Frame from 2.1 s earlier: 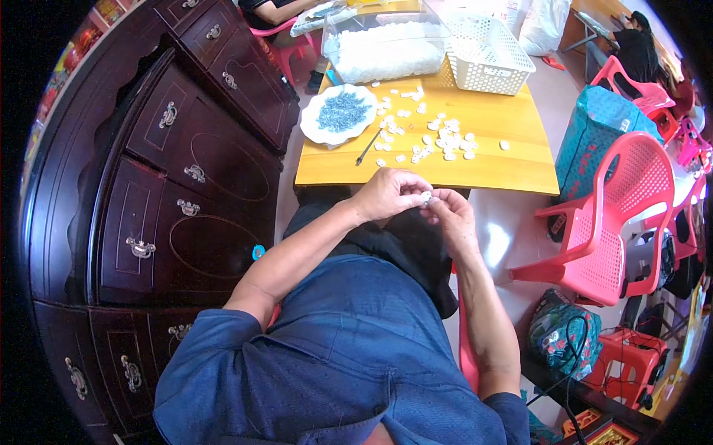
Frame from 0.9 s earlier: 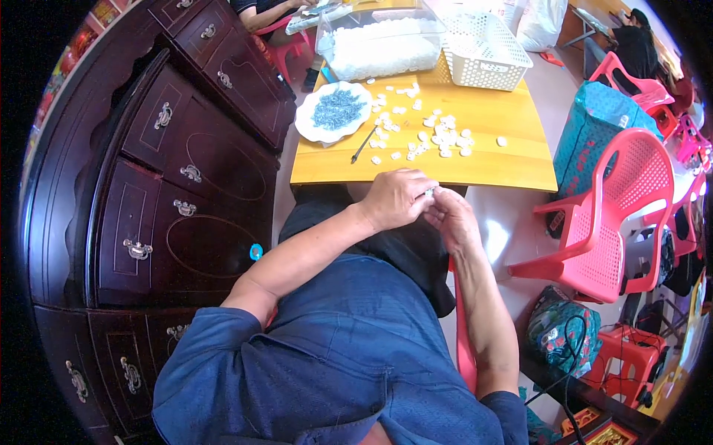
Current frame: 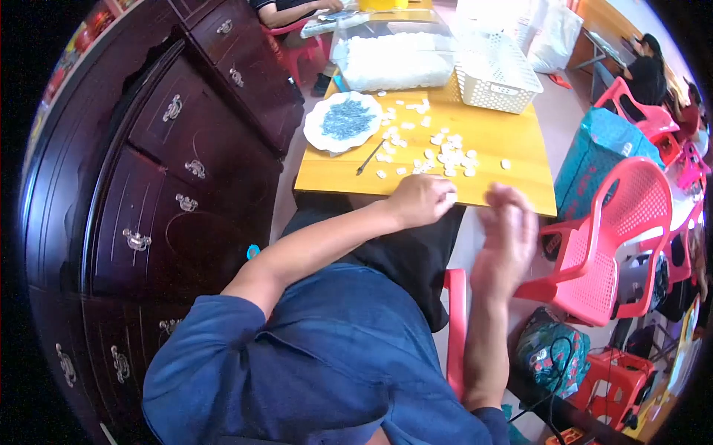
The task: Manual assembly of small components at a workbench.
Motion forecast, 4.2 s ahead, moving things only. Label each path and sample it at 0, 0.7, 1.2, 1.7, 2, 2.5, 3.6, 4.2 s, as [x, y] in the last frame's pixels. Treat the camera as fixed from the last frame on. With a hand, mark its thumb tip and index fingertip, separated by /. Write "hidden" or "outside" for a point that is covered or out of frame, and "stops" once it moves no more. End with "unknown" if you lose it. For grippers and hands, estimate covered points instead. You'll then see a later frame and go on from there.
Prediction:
round white plastic assembly: [470, 190] [502, 174] stops
left hand: [454, 199]/[452, 194] [473, 197]/[481, 186] [474, 205]/[479, 202] [455, 190]/[458, 183] [407, 149]/[403, 145] [411, 144]/[405, 144] [403, 149]/[405, 150] [405, 152]/[405, 149]

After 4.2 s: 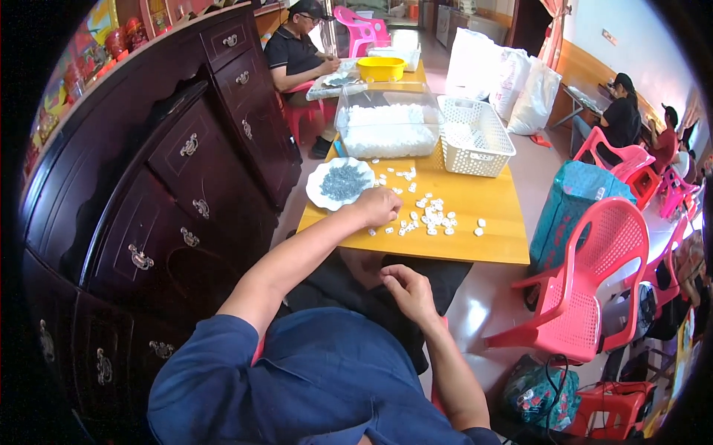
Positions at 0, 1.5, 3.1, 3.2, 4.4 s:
small white plastic base: hidden hidden [408, 234] [408, 234] [405, 258]
left hand: [394, 214]/[394, 211] [406, 207]/[402, 208] [400, 226]/[398, 226] [403, 232]/[401, 231] [402, 252]/[403, 245]
right hand: [388, 278]/[386, 272] [386, 280]/[384, 274] [405, 262]/[405, 254] [409, 260]/[409, 252] [410, 259]/[402, 264]

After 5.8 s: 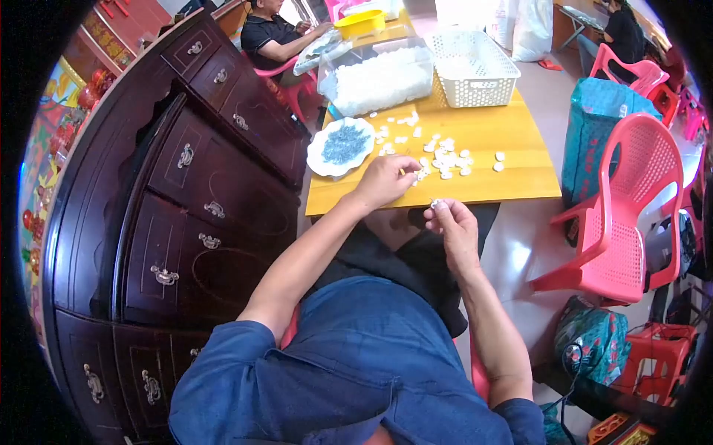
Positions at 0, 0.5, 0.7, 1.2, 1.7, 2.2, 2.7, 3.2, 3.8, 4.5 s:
small white plastic base: [435, 204] [437, 203] [437, 203] [439, 203] [433, 207] [427, 210] [427, 211] [429, 210] [421, 211] [411, 213]
small white plastic cap: hidden hidden hidden [424, 202] [417, 200] [416, 201] [418, 204] [420, 205] [421, 205] [407, 208]
left hand: [417, 176]/[420, 168] [446, 179]/[444, 179] [443, 180]/[443, 177] [419, 199]/[425, 198] [416, 198]/[424, 197] [412, 198]/[418, 193] [413, 201]/[420, 197] [414, 200]/[422, 197] [417, 200]/[425, 198] [405, 203]/[413, 202]

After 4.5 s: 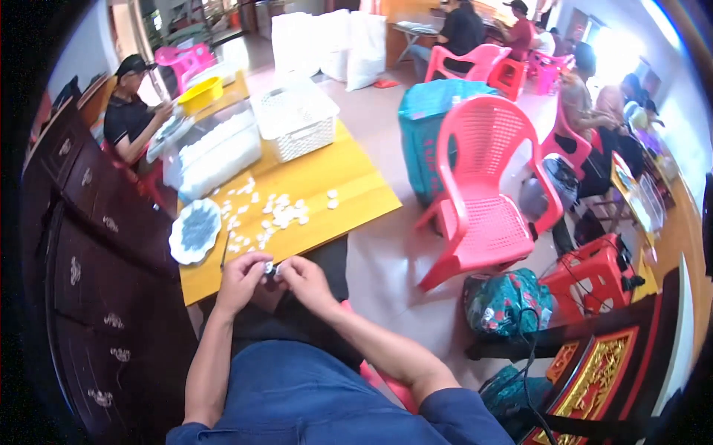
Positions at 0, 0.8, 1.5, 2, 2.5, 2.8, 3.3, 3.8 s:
small white plastic base: [275, 270] [277, 267] [277, 266] [274, 267] [283, 269] [271, 284] [268, 291] [271, 291]
small white plastic cap: [269, 268] [270, 264] [272, 266] [271, 265] [281, 269] [269, 284] [267, 290] [269, 290]
left hand: [266, 264]/[273, 260] [266, 259]/[273, 257] [269, 265]/[275, 259] [270, 264]/[270, 262] [279, 272]/[280, 265] [266, 284]/[270, 279] [265, 292]/[268, 287] [266, 290]/[268, 285]
right hand: [284, 267]/[281, 274] [283, 263]/[280, 271] [285, 262]/[284, 269] [280, 263]/[279, 269] [288, 269]/[286, 277] [276, 281]/[275, 288] [269, 291]/[269, 295] [270, 291]/[272, 296]

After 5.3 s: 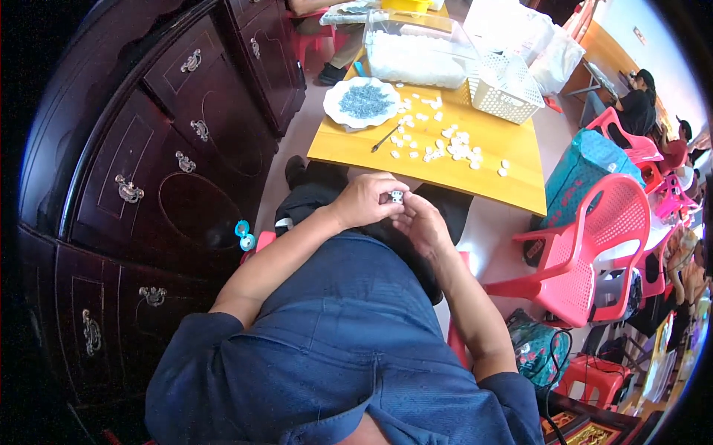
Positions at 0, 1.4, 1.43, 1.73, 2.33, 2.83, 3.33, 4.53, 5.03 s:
small white plastic base: [397, 197] [396, 196] [396, 197] [395, 195] [397, 196] [399, 192] [503, 187] hidden [510, 181]
small white plastic cap: [397, 196] [396, 195] [396, 196] [395, 194] [396, 195] [398, 191] [503, 187] hidden [510, 181]
left hand: [400, 206]/[405, 189] [399, 202]/[400, 189] [398, 202]/[400, 189] [398, 203]/[399, 190] [399, 202]/[398, 193] [403, 196]/[403, 189] [418, 129]/[415, 126] [434, 150]/[429, 151] [431, 188]/[426, 187]
right hand: [408, 195]/[399, 198] [408, 195]/[400, 198] [408, 195]/[400, 198] [404, 197]/[397, 198] [404, 196]/[396, 197] [409, 192]/[401, 194] [505, 184]/[507, 187] [545, 168]/[540, 165] unknown

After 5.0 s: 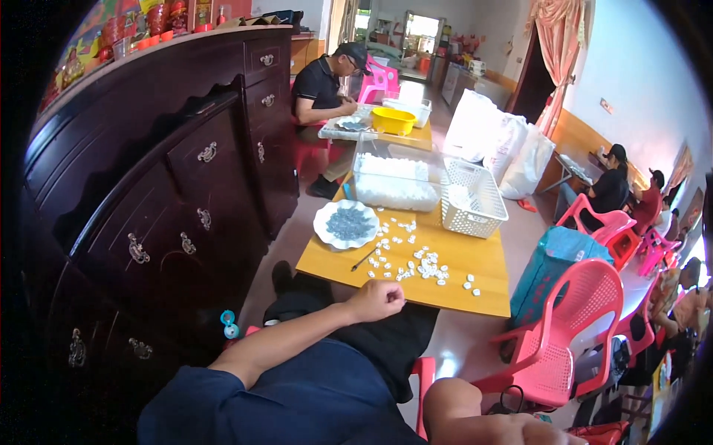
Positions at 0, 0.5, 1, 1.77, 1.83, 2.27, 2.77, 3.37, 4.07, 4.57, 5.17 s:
left hand: [402, 302]/[398, 301] [386, 302]/[384, 301] [383, 306]/[379, 304] [385, 302]/[383, 301] [385, 302]/[382, 300] [377, 297]/[372, 298] [372, 326]/[370, 325] [368, 334]/[366, 334] [370, 333]/[368, 333] [369, 333]/[368, 333] [376, 300]/[376, 302]

